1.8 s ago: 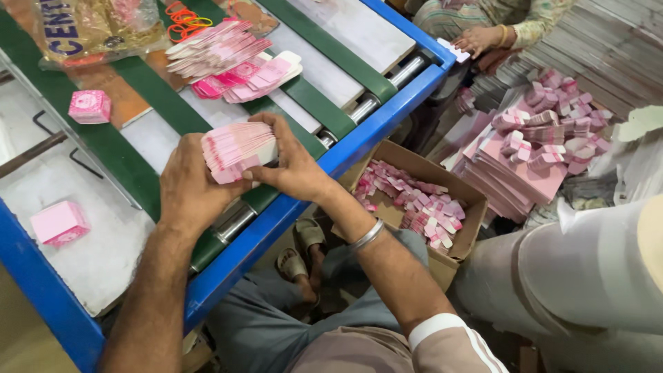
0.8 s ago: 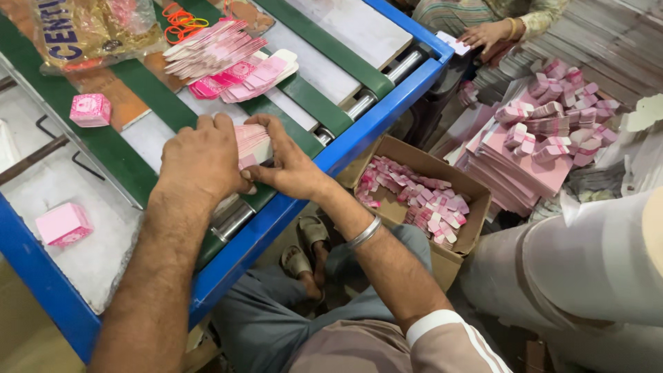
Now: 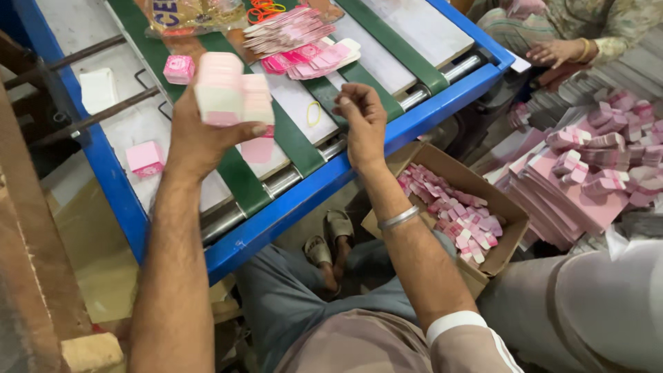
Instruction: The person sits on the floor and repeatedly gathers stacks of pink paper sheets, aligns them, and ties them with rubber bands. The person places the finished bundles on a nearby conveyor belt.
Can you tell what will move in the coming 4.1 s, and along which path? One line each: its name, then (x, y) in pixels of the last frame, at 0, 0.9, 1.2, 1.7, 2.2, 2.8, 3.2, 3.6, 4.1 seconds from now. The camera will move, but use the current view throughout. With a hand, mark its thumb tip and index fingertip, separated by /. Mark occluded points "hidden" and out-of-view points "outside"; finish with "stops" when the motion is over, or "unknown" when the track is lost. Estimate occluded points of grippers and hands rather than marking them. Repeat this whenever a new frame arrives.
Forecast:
first stack of pink carton blanks: (234, 98) (265, 208) (326, 253) (320, 261) (339, 266) (324, 238) (326, 236) (325, 252) (317, 306)
yellow rubber band: (313, 114) (346, 178) (361, 211) (382, 257) (389, 259) (346, 293) (383, 271) (415, 282) (458, 327)
left hand: (265, 128)/(235, 78) (253, 233)/(255, 190) (308, 275)/(313, 230) (313, 270)/(322, 236) (347, 298)/(342, 248) (341, 251)/(323, 220) (323, 245)/(317, 211) (298, 260)/(326, 229) (282, 331)/(339, 276)
right hand: (344, 97)/(344, 86) (343, 172)/(346, 176) (373, 242)/(369, 243) (377, 241)/(369, 243) (391, 268)/(369, 257) (348, 323)/(339, 308) (373, 292)/(376, 283) (411, 294)/(420, 296) (479, 338)/(457, 335)

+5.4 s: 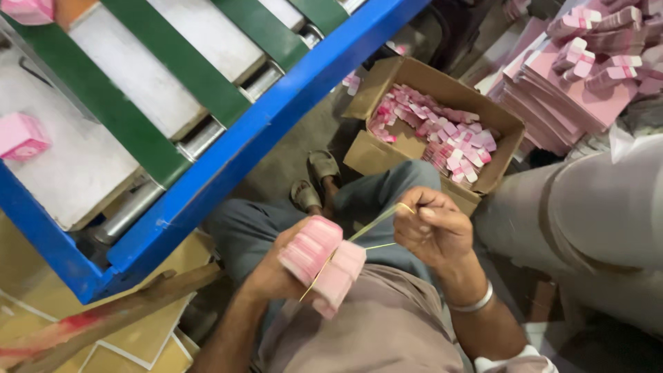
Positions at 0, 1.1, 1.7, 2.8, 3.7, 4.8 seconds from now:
first stack of pink carton blanks: (323, 263) (296, 219) (308, 221) (317, 227) (309, 218) (293, 214)
yellow rubber band: (373, 228) (314, 239) hidden (336, 238) (316, 246) (321, 255)
left hand: (331, 287)/(332, 245) (320, 228)/(294, 212) (331, 232)/(297, 218) (335, 239)/(303, 216) (308, 227)/(295, 206) (259, 212)/(280, 192)
right hand: (429, 211)/(405, 213) (320, 262)/(321, 248) (326, 238)/(341, 251) (338, 239)/(337, 240) (322, 279)/(320, 264) (329, 281)/(327, 271)

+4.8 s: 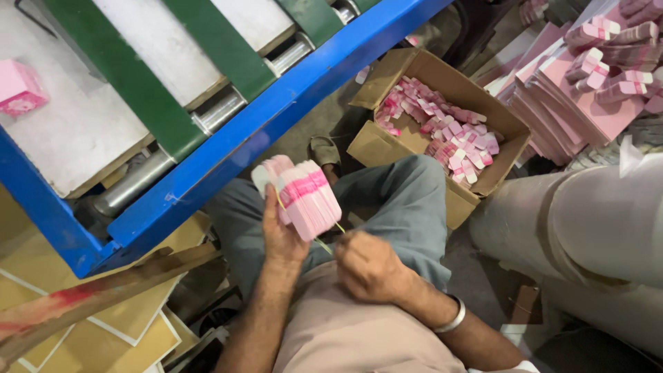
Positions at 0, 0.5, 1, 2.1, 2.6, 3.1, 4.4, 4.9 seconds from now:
first stack of pink carton blanks: (299, 195) (293, 201) (284, 252) (343, 244) (354, 229) (358, 192) (353, 134) (348, 134)
yellow rubber band: (329, 239) (338, 242) (352, 256) (377, 217) (365, 244) (372, 220) (367, 182) (352, 172)
left hand: (265, 190)/(287, 170) (254, 193)/(277, 168) (265, 217)/(305, 217) (332, 246)/(347, 217) (357, 238)/(354, 201) (363, 198)/(345, 167) (369, 142)/(330, 115) (347, 128)/(325, 107)
right hand: (335, 266)/(335, 256) (358, 269)/(364, 261) (391, 273)/(396, 270) (405, 241)/(390, 233) (390, 290)/(372, 252) (364, 272)/(378, 226) (352, 215)/(363, 202) (343, 214)/(350, 197)

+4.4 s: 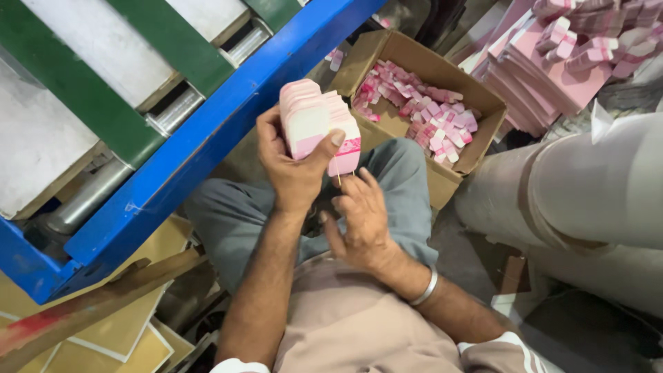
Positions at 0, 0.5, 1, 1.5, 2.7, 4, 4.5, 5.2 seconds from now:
first stack of pink carton blanks: (320, 126) (317, 127) (306, 129) (306, 145) (315, 155) (309, 159) (312, 160) (314, 167)
yellow rubber band: (340, 176) (325, 166) (292, 149) hidden hidden (346, 198) (352, 196) (354, 194)
left hand: (337, 134)/(293, 108) (314, 120)/(290, 99) (282, 123)/(292, 98) (269, 135)/(292, 109) (283, 136)/(308, 122) (276, 147)/(298, 127) (275, 147)/(305, 130) (282, 156)/(310, 139)
right hand: (328, 211)/(337, 198) (320, 211)/(324, 193) (328, 216)/(330, 196) (363, 186)/(362, 171) (341, 205)/(338, 184) (347, 208)/(350, 212) (367, 200)/(370, 193) (368, 195)/(367, 197)

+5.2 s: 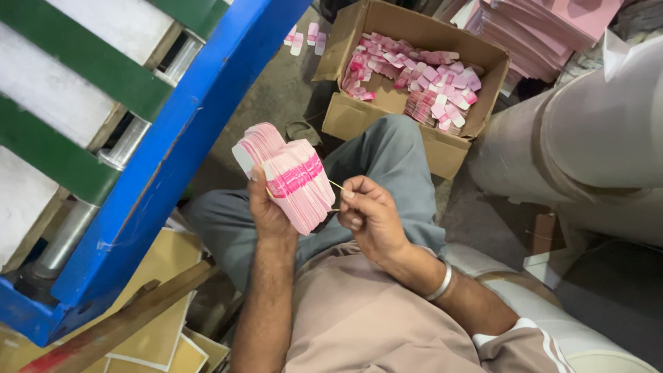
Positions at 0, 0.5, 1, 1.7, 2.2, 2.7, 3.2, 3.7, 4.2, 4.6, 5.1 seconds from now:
first stack of pink carton blanks: (287, 176) (304, 162) (313, 168) (291, 119) (172, 33) outside outside outside stops
yellow rubber band: (335, 195) (279, 173) (302, 171) (238, 137) (67, 5) hidden hidden hidden hidden hidden hidden
left hand: (252, 172)/(281, 146) (261, 156)/(285, 134) (291, 159)/(295, 144) (225, 206)/(204, 156) (111, 221)/(44, 198) (186, 233)/(176, 227) (185, 224)/(181, 222) (145, 219)/(139, 216) (202, 239)/(198, 236) (223, 240)/(215, 239) (217, 236)/(212, 236)
right hand: (349, 193)/(349, 195) (327, 196)/(324, 192) (361, 164)/(342, 157) (254, 163)/(238, 81) (118, 44)/outside unknown

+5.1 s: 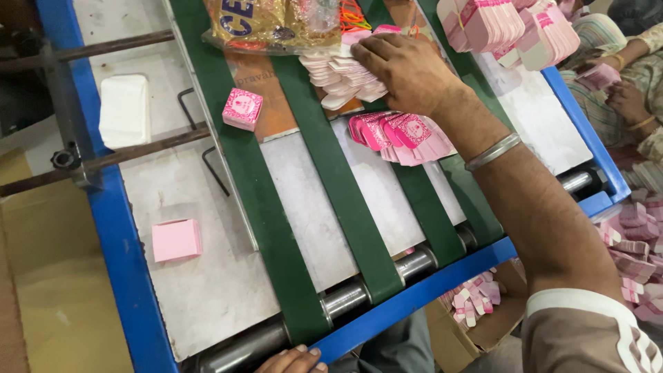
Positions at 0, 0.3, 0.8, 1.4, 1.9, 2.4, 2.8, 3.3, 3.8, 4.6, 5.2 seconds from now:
second stack of pink carton blanks: (348, 68) (377, 67) (398, 190) (371, 196) (378, 189) (385, 185) (381, 186) (383, 192) (382, 188) (379, 190) (375, 185)
left hand: (323, 360)/(321, 360) (324, 363)/(322, 350) outside/(338, 360) (376, 245)/(367, 185) (378, 237)/(367, 165) (382, 242)/(378, 195) (382, 250)/(375, 181) (380, 243)/(366, 172) (382, 242)/(369, 170) (380, 236)/(355, 170) (385, 230)/(354, 178)
right hand: (390, 85)/(355, 49) (423, 84)/(395, 45) (451, 234)/(424, 187) (398, 245)/(383, 180) (419, 234)/(398, 159) (454, 200)/(448, 167) (439, 195)/(430, 180) (457, 184)/(460, 162) (437, 189)/(433, 171) (428, 221)/(429, 170) (391, 221)/(414, 175)

